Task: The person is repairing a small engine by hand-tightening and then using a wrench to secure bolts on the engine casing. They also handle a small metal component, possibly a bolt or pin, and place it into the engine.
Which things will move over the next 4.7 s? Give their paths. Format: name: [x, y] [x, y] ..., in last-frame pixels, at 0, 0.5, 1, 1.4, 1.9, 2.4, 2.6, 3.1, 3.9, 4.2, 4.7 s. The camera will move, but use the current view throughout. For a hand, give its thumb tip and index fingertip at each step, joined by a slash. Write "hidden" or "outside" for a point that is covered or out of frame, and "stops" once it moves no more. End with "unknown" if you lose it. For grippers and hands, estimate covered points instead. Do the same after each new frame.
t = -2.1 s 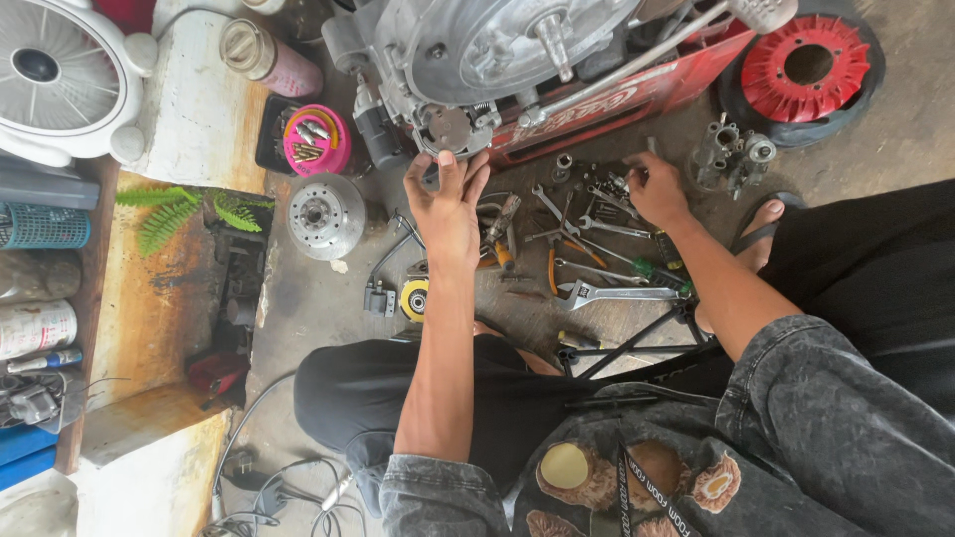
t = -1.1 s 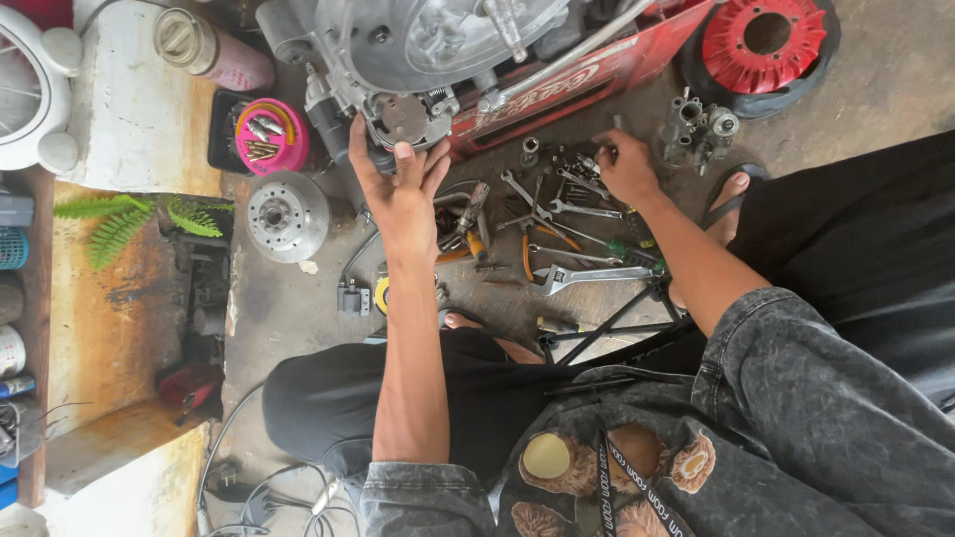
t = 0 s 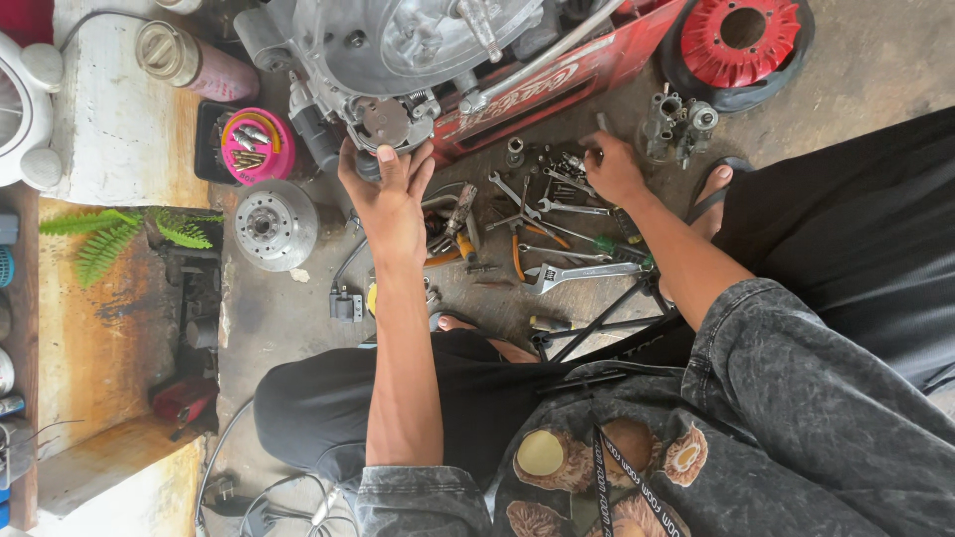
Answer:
small metal nut with washer: hidden hidden hidden hidden [568, 154] [527, 183] [524, 181] [523, 168] hidden hidden hidden
left hand: [382, 145]/[349, 140] [383, 144]/[349, 136] [384, 144]/[353, 136] [383, 143]/[354, 134] [372, 150]/[382, 155] [523, 191]/[511, 169] [519, 186]/[514, 179] [520, 175]/[513, 169] [407, 150]/[420, 161] stops
right hand: [588, 153]/[581, 142] [583, 165]/[582, 152] [581, 179]/[582, 168] [577, 184]/[582, 174] [567, 154]/[565, 148] [536, 181]/[528, 167] [531, 185]/[525, 171] [530, 165]/[529, 171] [575, 186]/[571, 182] [574, 192]/[573, 182] [577, 199]/[575, 183]

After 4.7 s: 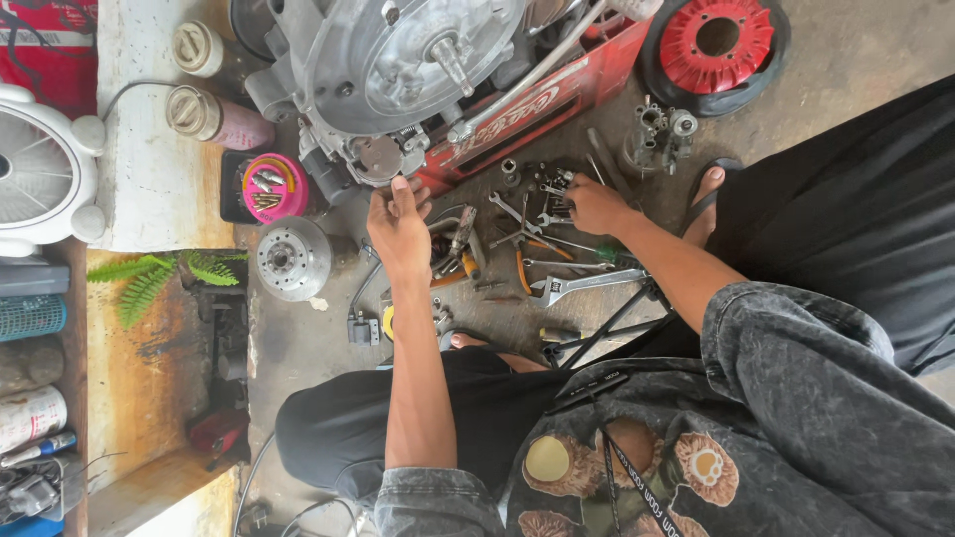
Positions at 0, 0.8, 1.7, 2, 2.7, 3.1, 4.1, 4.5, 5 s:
small dark metal nut: hidden hidden hidden hidden hidden hidden hidden [543, 187] [491, 217]
left hand: [397, 177]/[413, 186] [400, 184]/[401, 191] [377, 197]/[368, 198] [371, 194]/[373, 193] [368, 190]/[374, 189] [365, 191]/[370, 189] stops
right hand: [570, 213]/[569, 198] [572, 213]/[573, 197] [578, 180]/[573, 175] [579, 179]/[572, 176] [564, 159]/[555, 156] [570, 170]/[562, 166] [556, 220]/[550, 215] [554, 217]/[553, 213] [496, 227]/[493, 217]

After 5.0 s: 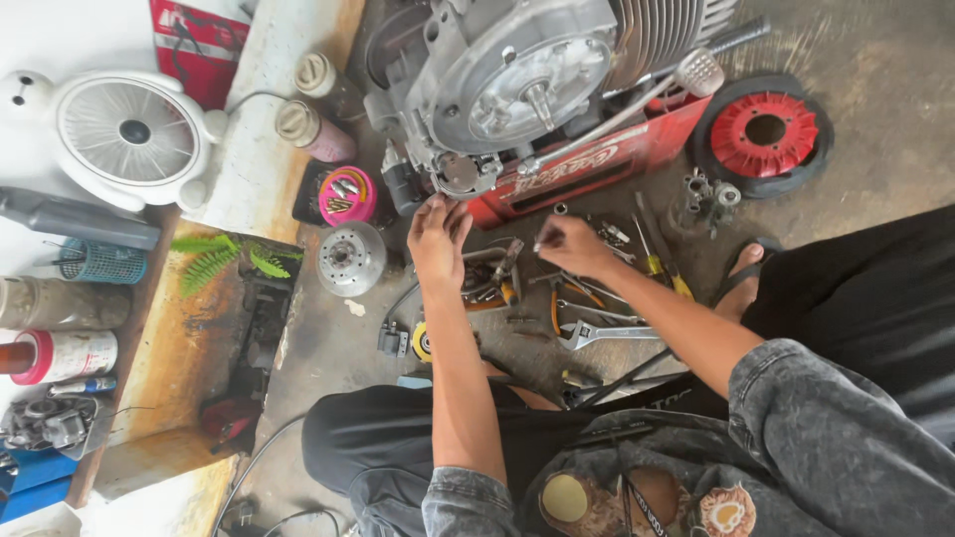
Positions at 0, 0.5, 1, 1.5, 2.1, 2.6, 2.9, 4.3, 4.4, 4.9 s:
small dark metal nut: [539, 243] [464, 215] hidden hidden hidden hidden hidden hidden hidden hidden
left hand: [439, 200]/[444, 197] [414, 203]/[423, 191] [415, 190]/[421, 178] [422, 189]/[428, 180] stops
right hand: [542, 253]/[540, 244] [463, 215]/[465, 210] [450, 199]/[457, 201] [451, 195]/[450, 197] [448, 192]/[447, 198] [448, 191]/[437, 201] stops

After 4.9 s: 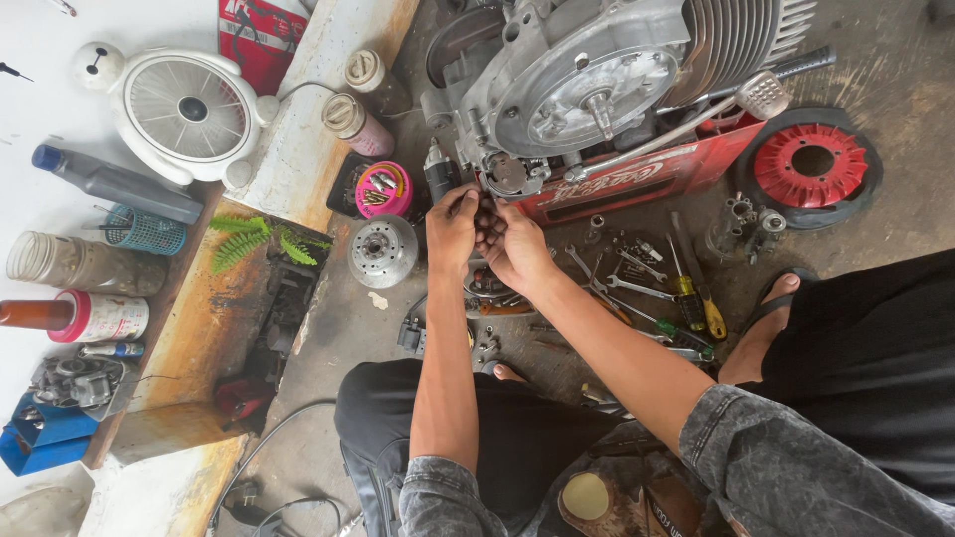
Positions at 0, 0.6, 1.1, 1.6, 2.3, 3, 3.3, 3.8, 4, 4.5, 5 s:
left hand: [474, 192]/[481, 182] [477, 192]/[480, 183] [474, 191]/[478, 184] [476, 189]/[480, 191] [488, 201]/[493, 207] [492, 203]/[487, 203] [496, 209]/[488, 206] [495, 208]/[489, 208] [496, 209]/[490, 207] [499, 207]/[490, 206] [506, 198]/[489, 203]
right hand: [495, 199]/[488, 209] [496, 202]/[487, 211] [491, 202]/[488, 209] [494, 198]/[489, 209] [534, 197]/[534, 201] [540, 199]/[534, 202] [537, 201]/[539, 199] [538, 202]/[540, 200] [537, 204]/[540, 202] stops

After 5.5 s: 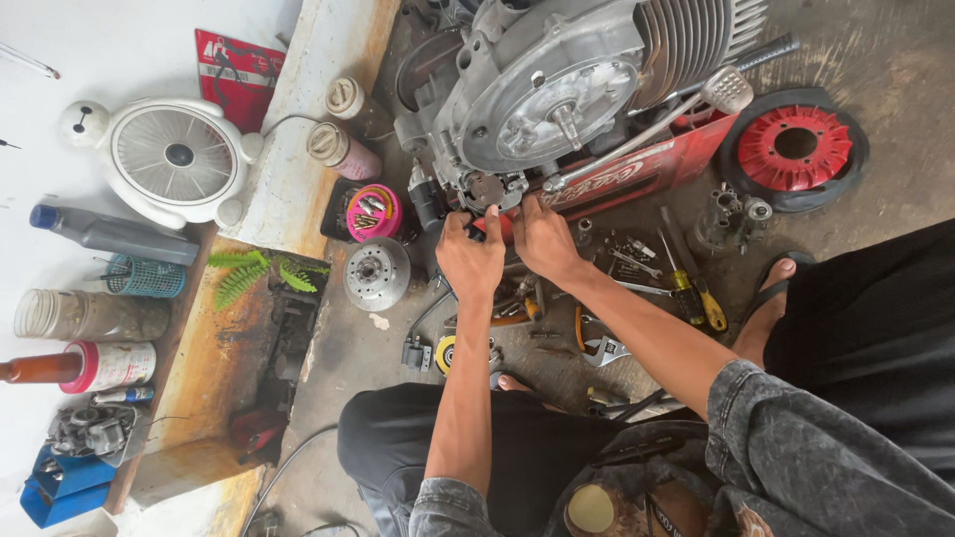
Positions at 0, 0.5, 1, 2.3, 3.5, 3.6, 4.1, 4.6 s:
left hand: [492, 211]/[473, 219] [478, 221]/[472, 222] [479, 222]/[471, 222] [479, 221]/[473, 222] [493, 215]/[458, 206] [492, 219]/[470, 212] [494, 224]/[475, 217] [475, 225]/[466, 220]
right hand: [517, 215]/[525, 219] [523, 211]/[524, 210] [517, 214]/[524, 216] [521, 212]/[524, 213] [564, 232]/[562, 227] [591, 236]/[587, 233] [623, 267]/[621, 263] [587, 296]/[574, 281]

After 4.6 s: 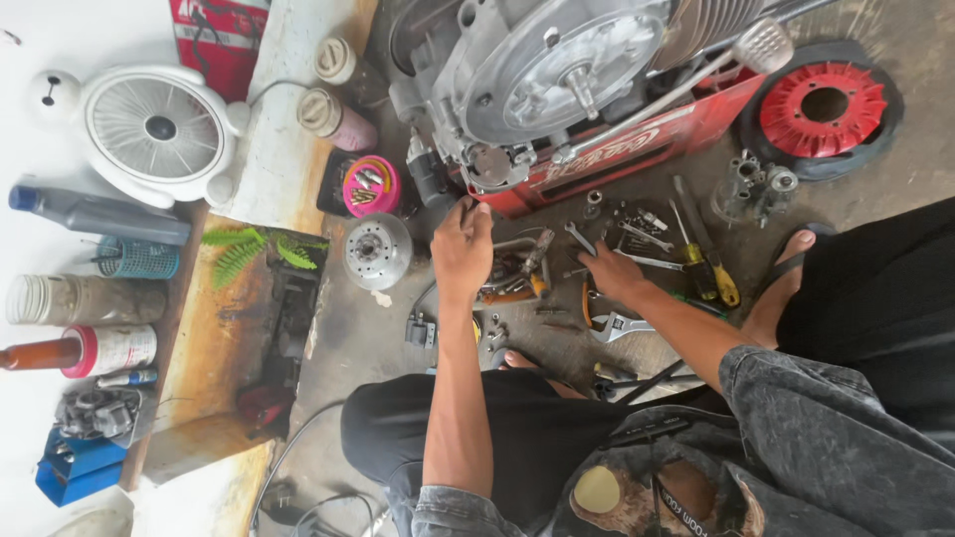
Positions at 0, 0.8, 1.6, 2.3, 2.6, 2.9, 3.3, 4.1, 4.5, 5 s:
Y-shaped three-way socket wrench: [592, 268] [579, 219] [549, 229] stops
left hand: [480, 205]/[469, 198] [525, 206]/[530, 197] [537, 191]/[538, 185] [543, 193]/[543, 188] [539, 217]/[535, 234] [534, 222]/[533, 231] [497, 220]/[522, 221] [466, 239]/[499, 255] [491, 231]/[516, 255] [500, 230]/[528, 254]
right hand: [596, 273]/[582, 257] [572, 213]/[577, 205] [550, 229]/[545, 224] [548, 220]/[543, 220] [546, 227]/[559, 220] [556, 228]/[553, 218] [552, 237]/[553, 226] [535, 222]/[555, 231] stops

